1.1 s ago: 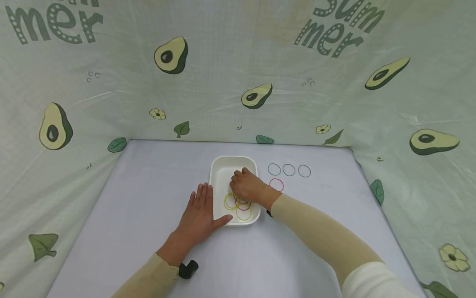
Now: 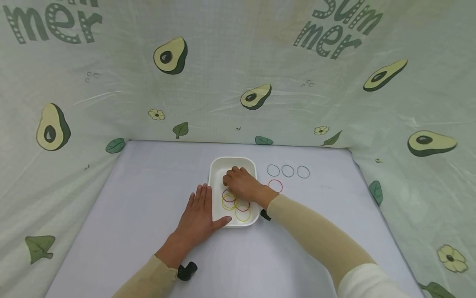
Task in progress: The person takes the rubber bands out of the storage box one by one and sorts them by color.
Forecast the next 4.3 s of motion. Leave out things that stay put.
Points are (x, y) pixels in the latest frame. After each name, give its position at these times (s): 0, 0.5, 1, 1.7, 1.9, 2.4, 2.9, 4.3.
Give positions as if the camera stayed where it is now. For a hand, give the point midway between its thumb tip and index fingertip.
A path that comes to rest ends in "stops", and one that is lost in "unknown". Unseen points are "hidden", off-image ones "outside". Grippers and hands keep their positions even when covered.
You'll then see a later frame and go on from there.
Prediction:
red rubber band: (229, 195) (229, 195) (228, 195) (231, 188) (232, 186) (242, 178) (274, 171) (294, 186)
right hand: (228, 188) (224, 193) (226, 190) (236, 180) (239, 180) (250, 172) (283, 167) (303, 181)

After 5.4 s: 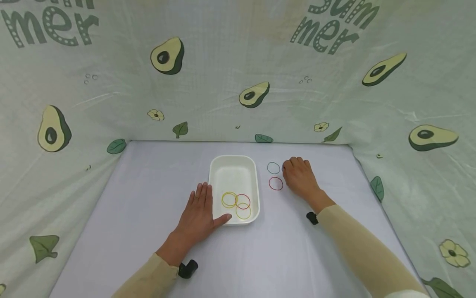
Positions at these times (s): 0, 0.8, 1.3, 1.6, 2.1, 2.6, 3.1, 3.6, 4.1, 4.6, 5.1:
red rubber band: (242, 201) (242, 201) (242, 202) (241, 202) (240, 192) (230, 196) (229, 196) (229, 196) (227, 195) (225, 194) (227, 188)
right hand: (288, 169) (239, 189) (236, 194) (236, 194) (239, 179) (233, 184) (226, 189) (223, 192) (225, 190) (228, 185) (232, 181)

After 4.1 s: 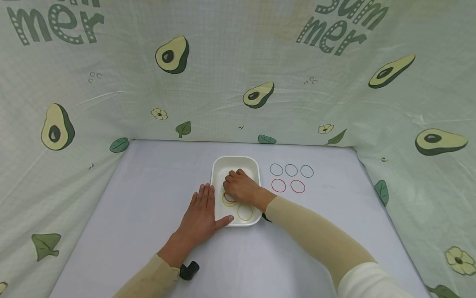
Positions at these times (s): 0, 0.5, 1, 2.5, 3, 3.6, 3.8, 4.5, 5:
red rubber band: (231, 195) (229, 194) (231, 189) (309, 181) (315, 185) stops
right hand: (228, 191) (231, 186) (235, 182) (320, 176) (326, 182) (295, 168) (265, 168) (227, 187) (227, 192)

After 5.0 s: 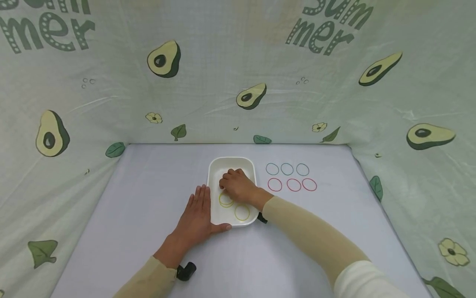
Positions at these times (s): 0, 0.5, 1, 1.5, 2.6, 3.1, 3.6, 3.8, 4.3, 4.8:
yellow rubber band: (226, 198) (226, 198) (224, 196) (225, 197) (224, 198) (228, 191) (235, 185) (241, 181) (271, 183) (278, 198)
right hand: (223, 192) (223, 194) (227, 189) (221, 195) (228, 189) (235, 183) (241, 177) (247, 174) (277, 179) (287, 193)

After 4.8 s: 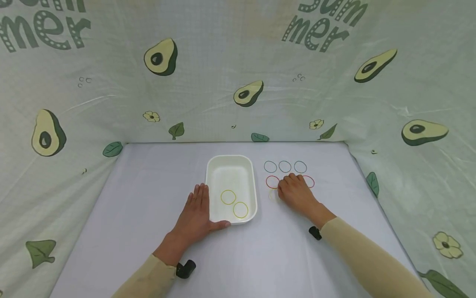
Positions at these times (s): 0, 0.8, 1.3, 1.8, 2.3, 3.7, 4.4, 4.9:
yellow rubber band: (228, 196) (228, 196) (228, 196) (228, 197) (227, 197) (225, 190) (236, 178) (257, 170)
right hand: (285, 190) (256, 177) (224, 186) (221, 194) (223, 195) (226, 184) (240, 171) (264, 163)

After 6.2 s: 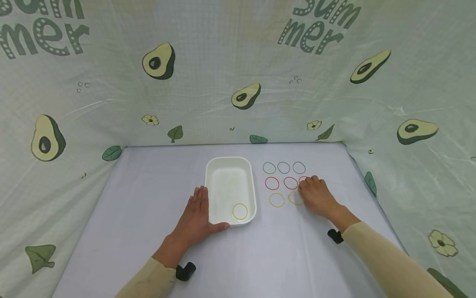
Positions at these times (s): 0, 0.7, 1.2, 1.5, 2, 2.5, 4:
right hand: (306, 192) (304, 192) (301, 186) (289, 178) (247, 179) (235, 191) (231, 200)

